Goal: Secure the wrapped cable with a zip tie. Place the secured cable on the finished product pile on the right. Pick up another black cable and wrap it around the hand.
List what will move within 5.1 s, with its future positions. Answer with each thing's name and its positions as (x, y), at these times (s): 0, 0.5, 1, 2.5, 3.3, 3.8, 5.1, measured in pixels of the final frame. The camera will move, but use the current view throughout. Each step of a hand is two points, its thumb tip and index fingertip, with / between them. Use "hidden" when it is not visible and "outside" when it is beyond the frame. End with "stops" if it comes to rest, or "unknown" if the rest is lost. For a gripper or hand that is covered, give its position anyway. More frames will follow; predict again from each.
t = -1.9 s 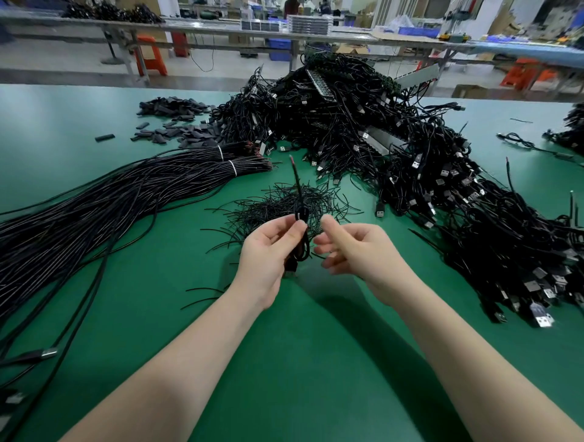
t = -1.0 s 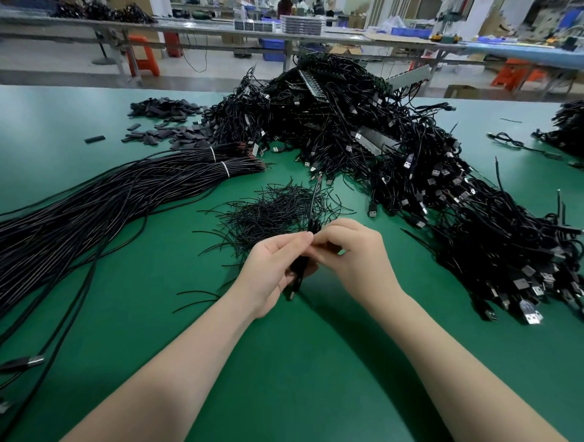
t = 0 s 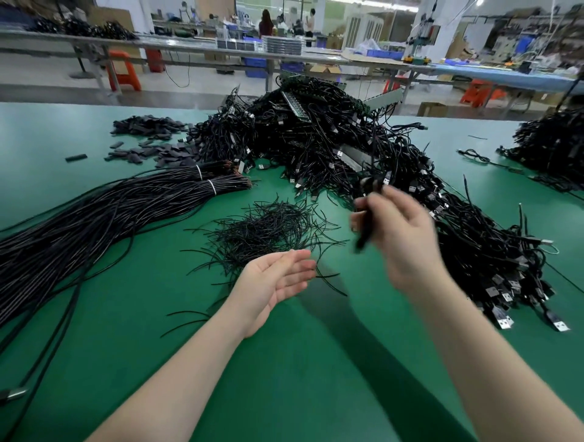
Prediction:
black USB cable: hidden hidden hidden outside (18, 192) (270, 258) (320, 213)
left hand: (295, 251)/(309, 252) (276, 243)/(286, 228) (131, 226)/(126, 214) outside (16, 317)/(21, 311) (122, 270)/(118, 275) (311, 211)/(330, 239)
right hand: (368, 197)/(363, 187) (420, 231)/(454, 207) (336, 255)/(338, 246) (350, 256)/(346, 242) outside (501, 257)/(531, 236) (319, 192)/(310, 227)

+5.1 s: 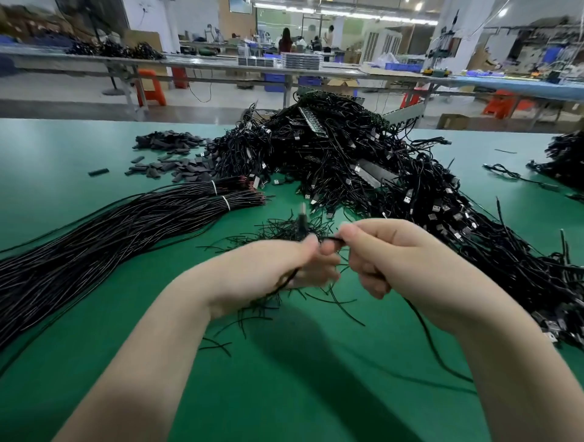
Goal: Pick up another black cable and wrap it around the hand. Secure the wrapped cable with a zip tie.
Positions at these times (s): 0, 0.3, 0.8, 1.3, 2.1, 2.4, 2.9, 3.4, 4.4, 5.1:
black USB cable: (334, 241) (287, 241) (288, 229) (296, 251) (308, 247) (311, 240) (330, 314) (263, 276) (268, 273) (283, 287)
left hand: (325, 238)/(345, 268) (280, 168)/(348, 189) (280, 174)/(335, 186) (313, 213)/(339, 241) (322, 201)/(337, 226) (314, 213)/(305, 246) (331, 310)/(333, 266) (262, 281)/(275, 298) (265, 286)/(279, 299) (269, 298)/(276, 285)
right hand: (333, 219)/(323, 256) (291, 282)/(285, 320) (321, 248)/(302, 280) (338, 223)/(320, 238) (290, 256)/(297, 269) (300, 245)/(305, 262) (314, 308)/(326, 336) (333, 247)/(329, 242) (280, 270)/(279, 257) (271, 300)/(266, 296)

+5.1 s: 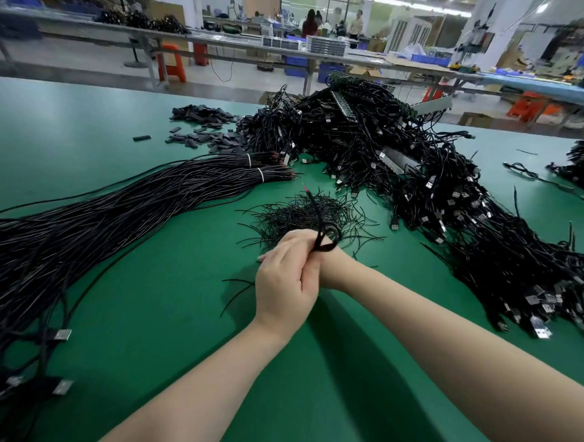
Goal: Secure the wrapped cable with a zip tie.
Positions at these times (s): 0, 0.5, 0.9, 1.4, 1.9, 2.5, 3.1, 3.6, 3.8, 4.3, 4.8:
black USB cable: (323, 241) (328, 244) (282, 224) (331, 251) (343, 264) (355, 286) (349, 259) (342, 265) (345, 269) (358, 269) (354, 270)
thin black tie: hidden hidden (335, 227) (329, 260) (338, 273) (353, 279) (347, 266) (343, 276) (343, 277) (351, 273) (359, 276)
left hand: (312, 247)/(316, 240) (316, 249)/(319, 246) (283, 232)/(297, 240) (324, 257)/(321, 260) (334, 268)/(329, 266) (333, 290)/(341, 286) (345, 261)/(355, 278) (337, 261)/(352, 279) (344, 264)/(352, 281) (347, 267)/(348, 275) (357, 267)/(353, 284)
right hand: (304, 258)/(297, 255) (295, 233)/(288, 260) (340, 226)/(334, 217) (343, 266)/(335, 262) (351, 278)/(341, 273) (357, 277)/(361, 279) (349, 266)/(365, 258) (344, 274)/(347, 261) (339, 285)/(339, 280) (352, 281)/(353, 284) (352, 285)/(353, 283)

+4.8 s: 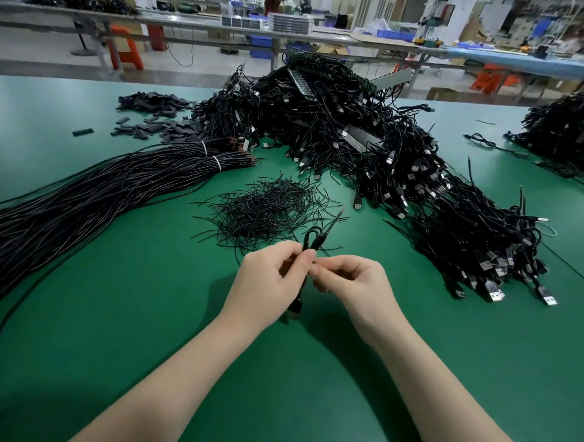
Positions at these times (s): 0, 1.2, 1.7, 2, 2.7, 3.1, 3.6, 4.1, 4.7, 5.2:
black USB cable: (308, 255) (291, 267) (293, 258) (301, 258) (293, 269) (304, 255) (308, 252) (299, 270) (303, 257) (289, 268)
thin black tie: (314, 261) (303, 260) (307, 257) (312, 256) (301, 262) (310, 260) (313, 259) (312, 257) (309, 261) (303, 257)
left hand: (311, 251)/(309, 269) (307, 251)/(303, 265) (298, 249)/(306, 255) (305, 252)/(311, 262) (304, 244)/(312, 256) (310, 247)/(316, 248) (310, 253)/(315, 254) (311, 248)/(305, 264) (310, 255)/(311, 253) (299, 247)/(302, 255)
right hand: (308, 270)/(308, 268) (322, 257)/(312, 262) (310, 258)/(306, 264) (313, 257)/(309, 263) (316, 262)/(305, 257) (307, 266)/(301, 267) (311, 265)/(306, 263) (324, 261)/(320, 262) (309, 267)/(304, 271) (300, 265)/(303, 263)

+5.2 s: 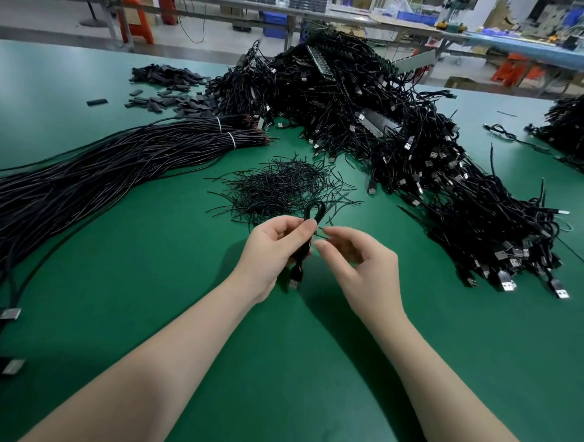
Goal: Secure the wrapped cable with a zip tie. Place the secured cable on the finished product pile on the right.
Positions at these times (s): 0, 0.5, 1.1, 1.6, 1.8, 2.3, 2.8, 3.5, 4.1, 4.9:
black USB cable: (305, 244) (321, 236) (319, 237) (312, 243) (314, 240) (317, 238) (330, 234) (326, 238) (524, 127) hidden
thin black tie: (319, 234) (329, 241) (327, 237) (319, 243) (321, 242) (318, 246) (327, 250) (327, 254) hidden hidden
left hand: (317, 224)/(318, 232) (327, 238)/(328, 239) (326, 240)/(327, 230) (324, 230)/(325, 234) (322, 229)/(324, 233) (321, 229)/(325, 245) (330, 243)/(345, 240) (318, 242)/(331, 236) (275, 213)/(285, 205) (149, 163)/(144, 152)
right hand: (316, 243)/(319, 241) (322, 248)/(323, 247) (328, 239)/(321, 251) (320, 247)/(326, 248) (318, 249)/(317, 245) (322, 248)/(321, 244) (331, 249)/(325, 242) (314, 251)/(313, 240) (510, 138)/(519, 128) (362, 223)/(357, 213)

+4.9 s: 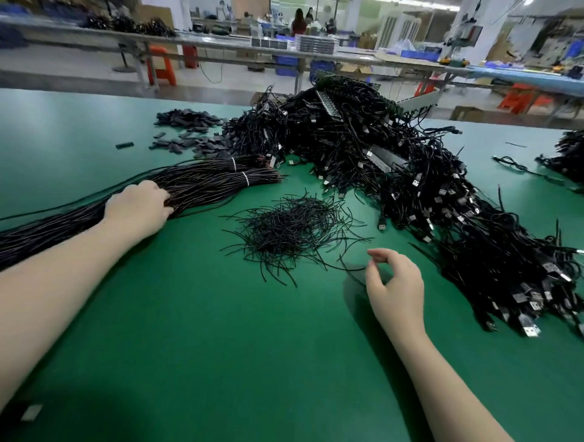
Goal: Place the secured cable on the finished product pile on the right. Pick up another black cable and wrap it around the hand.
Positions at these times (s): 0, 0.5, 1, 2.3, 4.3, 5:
black USB cable: hidden (141, 175) (43, 169) (345, 291) (361, 216) (362, 239)
left hand: (169, 204)/(164, 193) (138, 165)/(135, 169) (44, 65)/(56, 86) (331, 143)/(327, 152) unknown
right hand: (372, 263)/(367, 252) (372, 263)/(365, 257) (337, 253)/(348, 216) (367, 255)/(361, 216) (368, 197)/(376, 233) (382, 187)/(388, 223)

